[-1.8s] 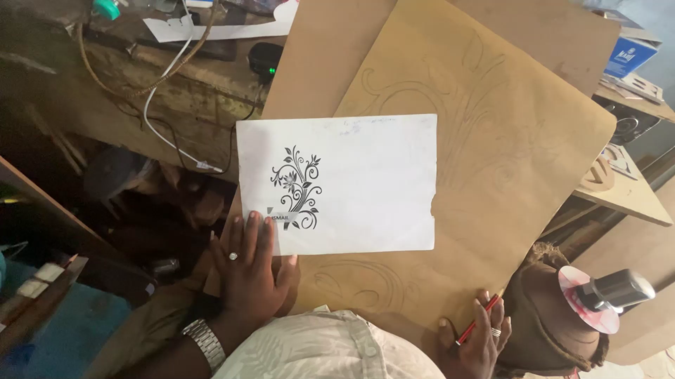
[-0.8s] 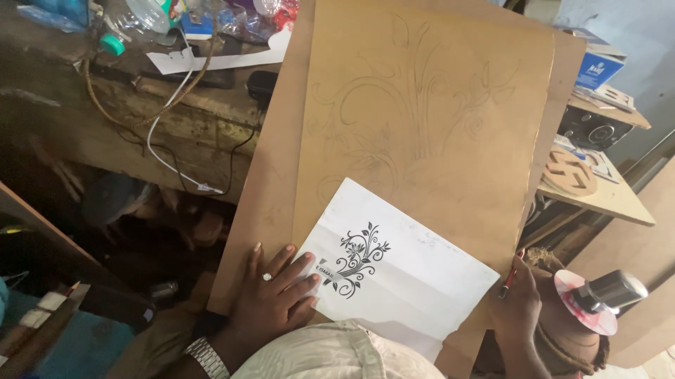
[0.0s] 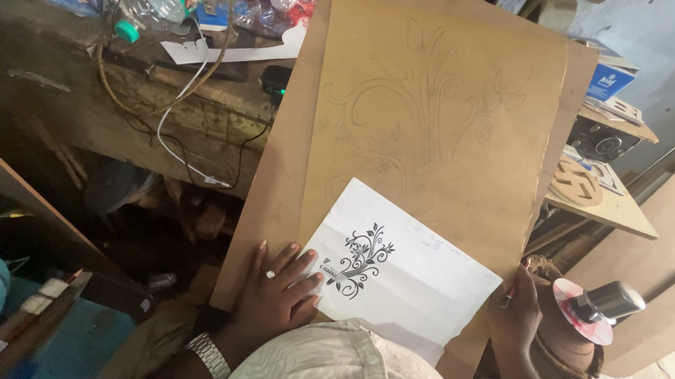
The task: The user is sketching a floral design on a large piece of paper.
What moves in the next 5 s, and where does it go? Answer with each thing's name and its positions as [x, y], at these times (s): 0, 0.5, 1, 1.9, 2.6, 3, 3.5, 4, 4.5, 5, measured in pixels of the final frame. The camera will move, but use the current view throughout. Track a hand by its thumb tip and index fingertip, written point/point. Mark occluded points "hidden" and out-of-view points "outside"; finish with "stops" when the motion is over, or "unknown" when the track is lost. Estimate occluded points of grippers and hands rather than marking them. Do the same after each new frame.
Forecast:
red pencil: [510, 291] [512, 296] [514, 299] [512, 302] [514, 300] [513, 301] [508, 301] [504, 300] [511, 312] [513, 309]
large brown paper with pencil sketch: [427, 171] [427, 175] [429, 176] [428, 179] [427, 177] [431, 176] [424, 180] stops
right hand: [503, 284]/[521, 268] [504, 290]/[522, 272] [503, 292]/[523, 273] [501, 294]/[520, 280] [499, 295]/[521, 280] [498, 293]/[520, 278] [491, 294]/[513, 282] [486, 295]/[508, 282] [493, 301]/[517, 291] [494, 299]/[519, 289]

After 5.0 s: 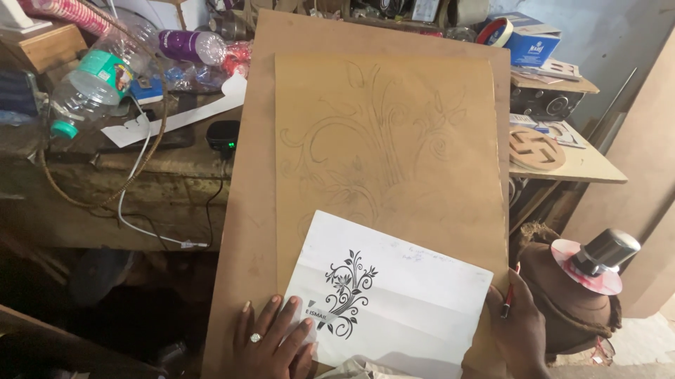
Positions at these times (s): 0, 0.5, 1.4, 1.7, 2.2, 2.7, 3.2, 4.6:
red pencil: [509, 295] [506, 288] [505, 274] [506, 278] [505, 274] [506, 284] [555, 318] [524, 210]
large brown paper with pencil sketch: [388, 197] [386, 193] [386, 186] [387, 185] [383, 185] [388, 184] [419, 189] [395, 137]
left hand: [311, 348]/[306, 323] [308, 345]/[303, 318] [304, 338]/[297, 313] [304, 341]/[297, 316] [300, 340]/[295, 314] [301, 337]/[296, 313] [301, 341]/[296, 317] [334, 323]/[327, 276]
right hand: [489, 290]/[510, 272] [485, 284]/[506, 266] [483, 268]/[506, 252] [484, 277]/[506, 258] [482, 272]/[505, 252] [483, 279]/[504, 260] [523, 292]/[528, 289] [497, 213]/[523, 192]

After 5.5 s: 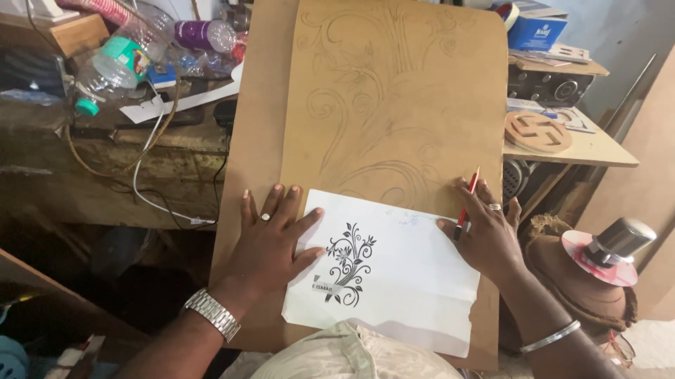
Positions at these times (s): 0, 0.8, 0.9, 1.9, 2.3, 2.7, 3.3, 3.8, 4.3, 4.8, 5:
red pencil: [467, 203] [428, 225] [428, 225] [429, 228] [428, 230] [429, 236] [431, 240] [435, 219] [426, 237] [421, 245] [422, 250]
white sheet with printed floral design: [384, 272] [385, 277] [384, 275] [384, 278] [382, 278] [382, 272] [385, 268] [394, 257] [396, 265] [389, 272] [390, 277]
large brown paper with pencil sketch: [394, 121] [396, 116] [395, 115] [391, 120] [391, 119] [394, 118] [397, 122] [394, 122] [391, 128] [388, 133] [389, 135]
left hand: [321, 252]/[318, 210] [315, 246]/[316, 212] [314, 246]/[315, 211] [315, 245]/[312, 209] [312, 249]/[309, 213] [312, 246]/[308, 210] [310, 242]/[303, 213] [308, 244]/[302, 213] [309, 245]/[303, 217] [313, 248]/[300, 205] [312, 252]/[301, 210]
right hand: [438, 222]/[458, 185] [404, 242]/[419, 211] [403, 242]/[419, 210] [403, 242]/[418, 213] [402, 246]/[419, 216] [404, 249]/[419, 219] [408, 249]/[422, 224] [417, 230]/[423, 204] [407, 246]/[411, 222] [403, 254]/[408, 229] [403, 260]/[409, 235]

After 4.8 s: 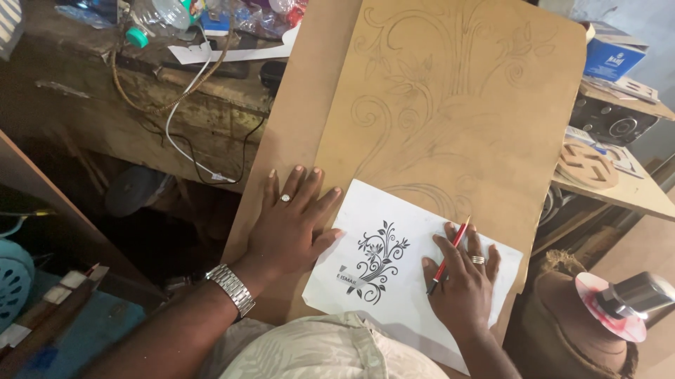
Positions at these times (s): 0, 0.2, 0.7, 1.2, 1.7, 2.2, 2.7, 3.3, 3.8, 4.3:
red pencil: [448, 256] [448, 262] [457, 247] [459, 249] [452, 230] [431, 271] stops
white sheet with printed floral design: [411, 276] [411, 282] [419, 273] [419, 270] [424, 260] stops
large brown paper with pencil sketch: [443, 135] [444, 137] [443, 146] [450, 154] stops
left hand: [340, 235]/[336, 189] [337, 239]/[335, 194] [331, 253]/[332, 215] [322, 253]/[333, 228] [331, 268]/[338, 235] stops
right hand: [426, 260]/[438, 238] [425, 267]/[437, 243] [432, 256]/[444, 229] [435, 258]/[451, 230] [427, 241]/[440, 212] [411, 280]/[418, 255] stops

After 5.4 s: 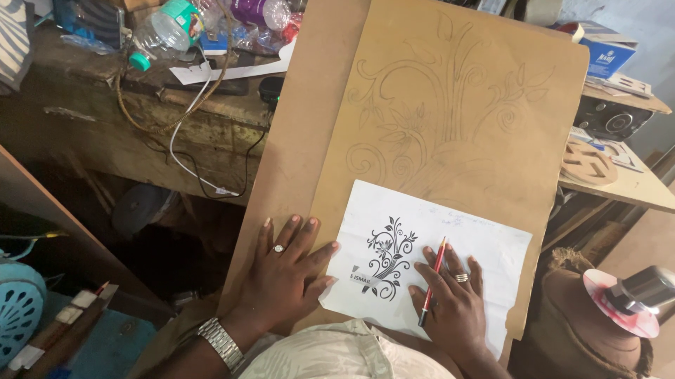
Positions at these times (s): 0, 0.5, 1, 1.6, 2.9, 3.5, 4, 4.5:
red pencil: [432, 281] [433, 284] [437, 286] [460, 297] [426, 308] [395, 285] [385, 284] [382, 284]
white sheet with printed floral design: [424, 271] [423, 273] [427, 276] [449, 283] [351, 316] stops
large brown paper with pencil sketch: [444, 164] [444, 166] [450, 164] [364, 72] [498, 205] [493, 205] stops
left hand: [331, 279]/[334, 246] [326, 271]/[317, 230] [326, 229]/[305, 242] [230, 77]/[236, 84] [345, 248]/[342, 223] [340, 286]/[333, 243] stops
right hand: [412, 289]/[419, 266] [413, 292]/[420, 270] [416, 294]/[423, 270] [438, 305]/[446, 281] [409, 313]/[403, 288] [380, 283]/[379, 272] [373, 284]/[372, 272] [370, 286]/[368, 272]

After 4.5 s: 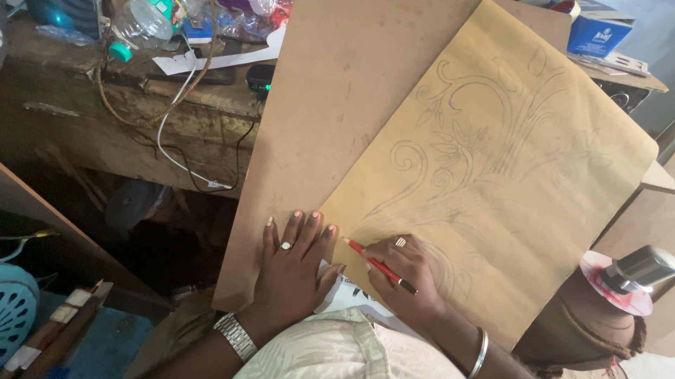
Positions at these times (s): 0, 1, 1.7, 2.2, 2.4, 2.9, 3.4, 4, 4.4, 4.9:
red pencil: [381, 265] [387, 260] [401, 253] [405, 253] [410, 250] [420, 249] [420, 250] [432, 249] [436, 249] [440, 247]
right hand: [370, 268]/[367, 254] [375, 260]/[373, 247] [391, 249]/[390, 237] [395, 250]/[394, 239] [399, 246]/[401, 235] [410, 242]/[410, 234] [412, 244]/[411, 236] [421, 242]/[423, 233] [425, 240]/[426, 232] [428, 239]/[432, 231]

